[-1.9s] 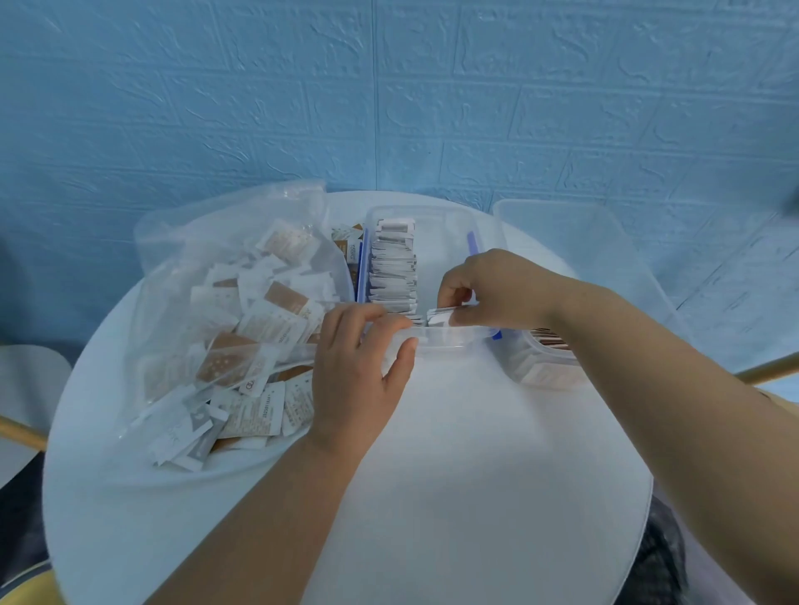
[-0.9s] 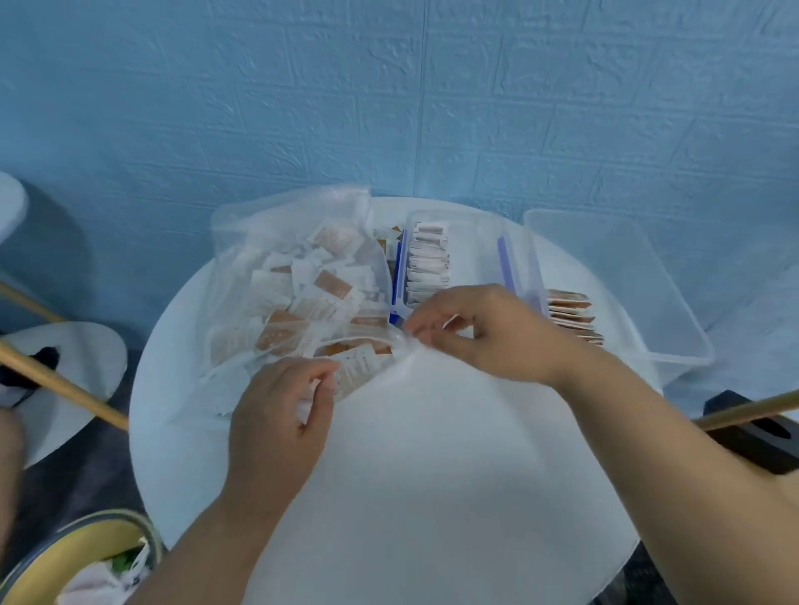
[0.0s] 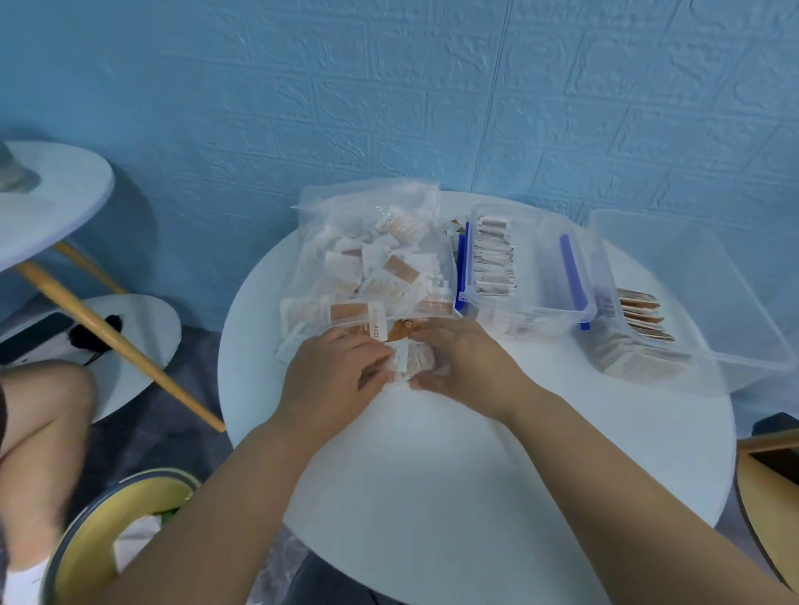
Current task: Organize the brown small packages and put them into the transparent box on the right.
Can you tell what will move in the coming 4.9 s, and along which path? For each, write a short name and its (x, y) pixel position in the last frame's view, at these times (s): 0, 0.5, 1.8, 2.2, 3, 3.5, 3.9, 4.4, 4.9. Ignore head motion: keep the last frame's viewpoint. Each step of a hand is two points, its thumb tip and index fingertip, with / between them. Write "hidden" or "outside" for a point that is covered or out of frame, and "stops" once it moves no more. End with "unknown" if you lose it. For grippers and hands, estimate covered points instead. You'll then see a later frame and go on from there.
stack of brown and white packets: (362, 334) (374, 316) (336, 309) (365, 327) (364, 326) (402, 345) (357, 325) (366, 328) (468, 330)
left hand: (390, 370)/(386, 356) (367, 322)/(362, 317) (339, 317)/(327, 298) (360, 334)/(352, 312) (363, 335)/(350, 313) (396, 344)/(391, 322) (353, 327)/(342, 310) (359, 331)/(349, 311) (470, 334)/(469, 319)
right hand: (410, 383)/(404, 333) (412, 378)/(406, 336) (409, 367)/(392, 350) (390, 387)/(400, 328) (413, 350)/(408, 342) (427, 339)/(413, 337) (411, 368)/(413, 339) (418, 342)/(417, 340) (549, 370)/(542, 379)

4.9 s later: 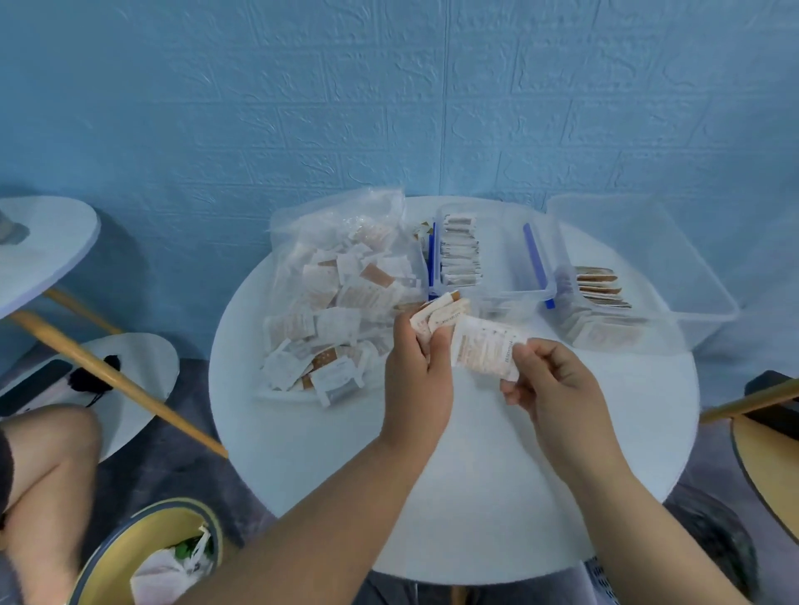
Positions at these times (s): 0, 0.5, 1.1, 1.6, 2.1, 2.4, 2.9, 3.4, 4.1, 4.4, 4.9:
stack of brown and white packets: (438, 319) (509, 355) (505, 383) (488, 384) (494, 389) (546, 333) (611, 238) (591, 261) (596, 267) stops
left hand: (441, 322)/(438, 309) (477, 348)/(496, 341) (505, 394)/(499, 350) (489, 396)/(473, 343) (485, 394)/(479, 380) (529, 340)/(524, 320) (594, 297)/(566, 278) (602, 291)/(570, 279) (556, 303)/(555, 287) (398, 359)/(399, 353) (361, 381)/(352, 348)
right hand: (518, 348)/(511, 356) (532, 371)/(540, 363) (515, 383)/(524, 345) (501, 395)/(494, 343) (497, 394)/(487, 371) (536, 345)/(530, 319) (616, 245)/(604, 227) (584, 264)/(580, 260) (569, 227)/(560, 225) (442, 337)/(431, 336) (374, 348)/(368, 311)

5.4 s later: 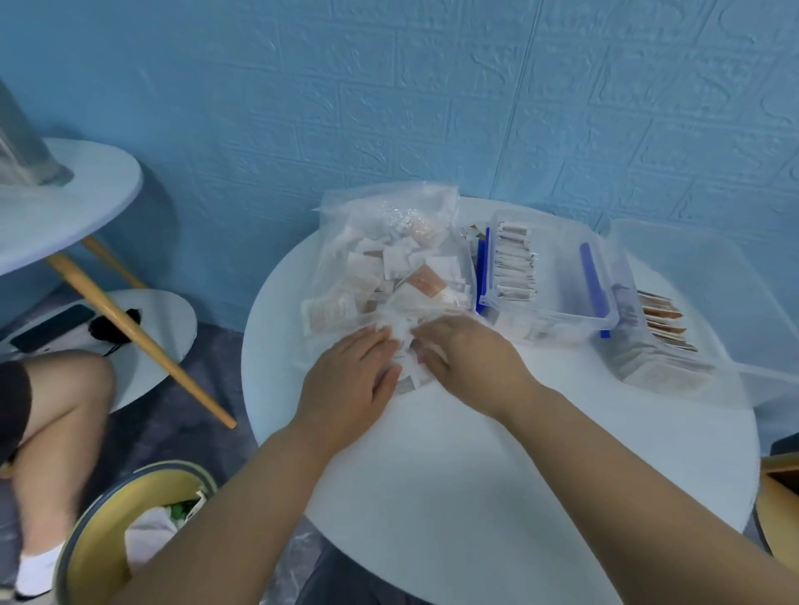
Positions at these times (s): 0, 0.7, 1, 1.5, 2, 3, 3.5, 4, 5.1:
stack of white packets: hidden (379, 355) (350, 345) (343, 328) (329, 321) (450, 354) (503, 381) (500, 383) (574, 285)
left hand: (401, 364)/(396, 347) (391, 369)/(386, 323) (367, 341)/(355, 337) (338, 322)/(340, 312) (324, 316)/(313, 303) (447, 361)/(448, 339) (501, 394)/(492, 368) (498, 395)/(481, 380) (548, 299)/(522, 278)
right hand: (419, 341)/(405, 322) (422, 358)/(420, 333) (393, 373)/(410, 330) (420, 336)/(426, 303) (359, 348)/(384, 337) (458, 357)/(469, 330) (515, 395)/(507, 345) (515, 395)/(499, 352) (581, 280)/(562, 263)

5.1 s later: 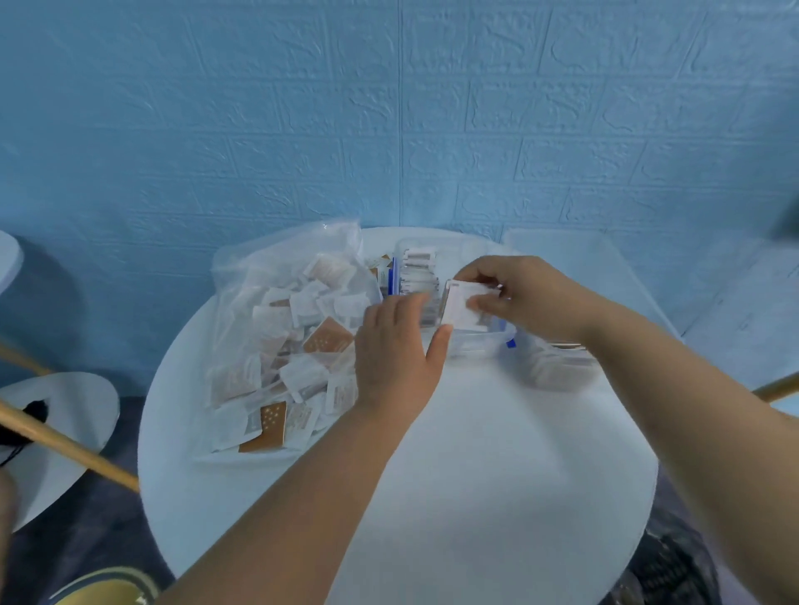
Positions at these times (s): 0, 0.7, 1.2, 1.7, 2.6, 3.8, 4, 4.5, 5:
stack of white packets: (466, 306) (466, 320) (474, 332) stops
stack of brown and white packets: hidden hidden hidden hidden hidden (203, 411) (248, 416) (199, 424) (210, 424)
left hand: (446, 322)/(422, 305) (428, 358)/(393, 311) (424, 364)/(393, 315) (338, 393)/(343, 389) (288, 410)/(291, 405) (178, 410)/(174, 401) (230, 407)/(222, 394) (173, 420)/(169, 407) (185, 420)/(182, 411)
right hand: (471, 300)/(452, 287) (470, 311)/(463, 309) (458, 315)/(460, 325) (396, 344)/(384, 346) (353, 393)/(356, 398) (266, 475)/(267, 421) (301, 456)/(304, 426) (267, 469)/(263, 419) (276, 442)/(264, 405)

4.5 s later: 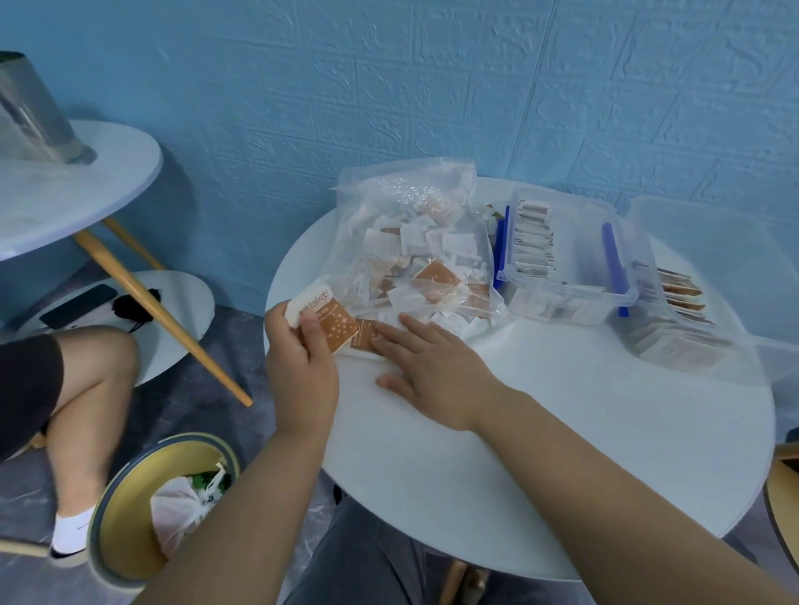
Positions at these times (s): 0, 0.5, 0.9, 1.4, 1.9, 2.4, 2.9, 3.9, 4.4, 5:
stack of brown and white packets: (323, 317) (331, 320) (328, 321) (333, 318) (398, 315) (470, 344) (475, 353) (503, 364) (681, 283) (663, 264)
left hand: (305, 308)/(300, 297) (313, 311)/(309, 303) (310, 308)/(306, 303) (315, 307)/(310, 303) (385, 303)/(388, 296) (454, 337)/(463, 324) (470, 363)/(466, 333) (491, 372)/(490, 346) (667, 281)/(656, 244) (668, 288)/(651, 274)
right hand: (373, 370)/(367, 329) (378, 351)/(369, 318) (394, 338)/(389, 331) (379, 342)/(398, 321) (464, 340)/(464, 321) (487, 345)/(495, 331) (484, 354)/(477, 327) (494, 374)/(490, 348) (692, 283)/(694, 273) (662, 263)/(661, 253)

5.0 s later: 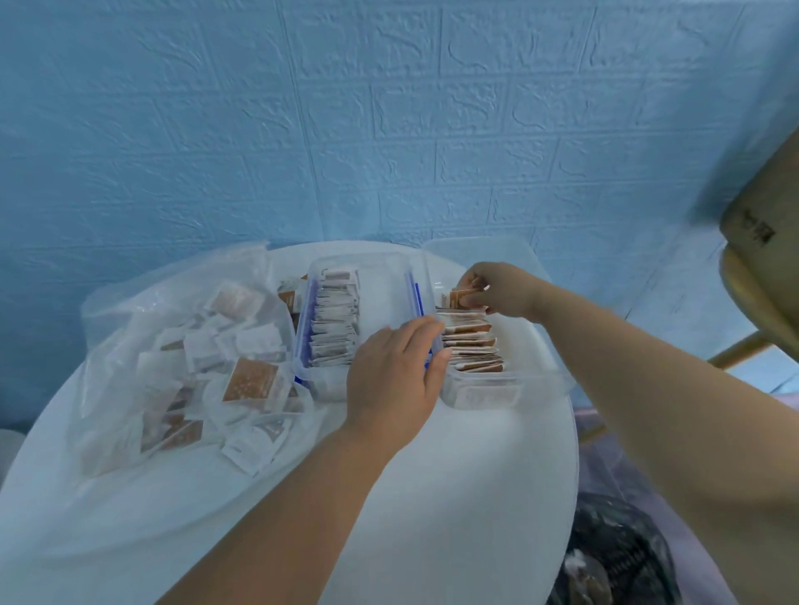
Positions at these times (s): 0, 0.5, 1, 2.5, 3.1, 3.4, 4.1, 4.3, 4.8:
stack of brown and white packets: (464, 301) (461, 308) (448, 314) stops
brown packet with printed white back: hidden hidden hidden (186, 465) (166, 449) (135, 417) (123, 457) (120, 460) (129, 472)
small white packet: hidden hidden hidden (184, 492) (150, 526) (118, 570) stops
small brown packet: hidden hidden hidden hidden hidden (180, 443) (209, 466) (209, 469) (174, 459)
left hand: (443, 344)/(437, 327) (442, 348)/(435, 334) (349, 395)/(364, 385) (188, 492)/(174, 440) (150, 454)/(157, 437) (114, 422)/(120, 405) (114, 470)/(121, 447) (112, 473)/(119, 450) (133, 484)/(146, 453)
right hand: (462, 301)/(460, 292) (452, 301)/(453, 301) (397, 286)/(396, 292) (240, 473)/(240, 415) (236, 451)/(233, 439) (219, 468)/(219, 420) (208, 485)/(207, 430) (210, 488)/(203, 429) (182, 461)/(176, 445)

